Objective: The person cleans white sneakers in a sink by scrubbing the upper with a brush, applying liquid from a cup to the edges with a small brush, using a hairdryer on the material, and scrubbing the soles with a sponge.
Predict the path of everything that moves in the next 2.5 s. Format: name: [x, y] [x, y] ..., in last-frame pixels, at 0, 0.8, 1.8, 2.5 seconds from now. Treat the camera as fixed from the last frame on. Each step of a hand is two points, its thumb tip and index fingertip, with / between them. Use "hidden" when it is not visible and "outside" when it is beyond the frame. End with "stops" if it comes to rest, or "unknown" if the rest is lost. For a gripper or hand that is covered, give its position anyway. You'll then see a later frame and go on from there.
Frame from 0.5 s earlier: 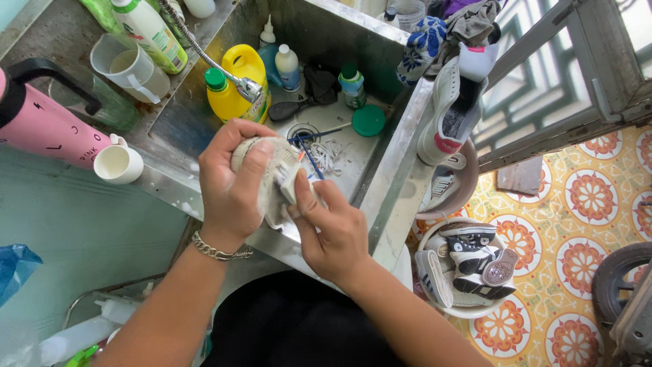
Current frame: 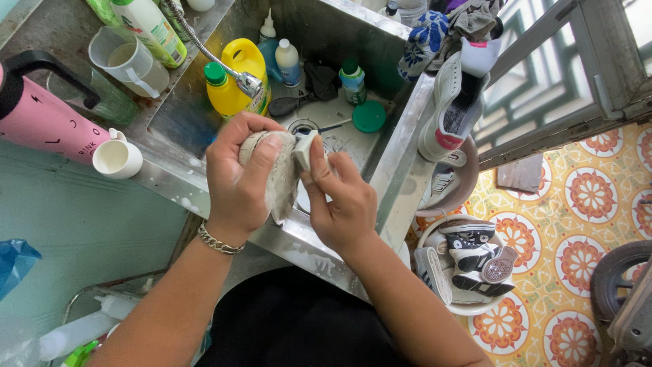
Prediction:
sneaker with cream herringbone sole: [275, 175] [262, 170] [197, 245] [246, 230]
white rectangular sponge: [305, 152] [283, 194] hidden [234, 261]
left hand: [272, 141]/[277, 138] [254, 133]/[256, 128] [165, 280]/[161, 264] [230, 264]/[210, 225]
right hand: [308, 180]/[310, 145] [286, 213]/[289, 178] [330, 194]/[328, 195] [266, 273]/[244, 244]

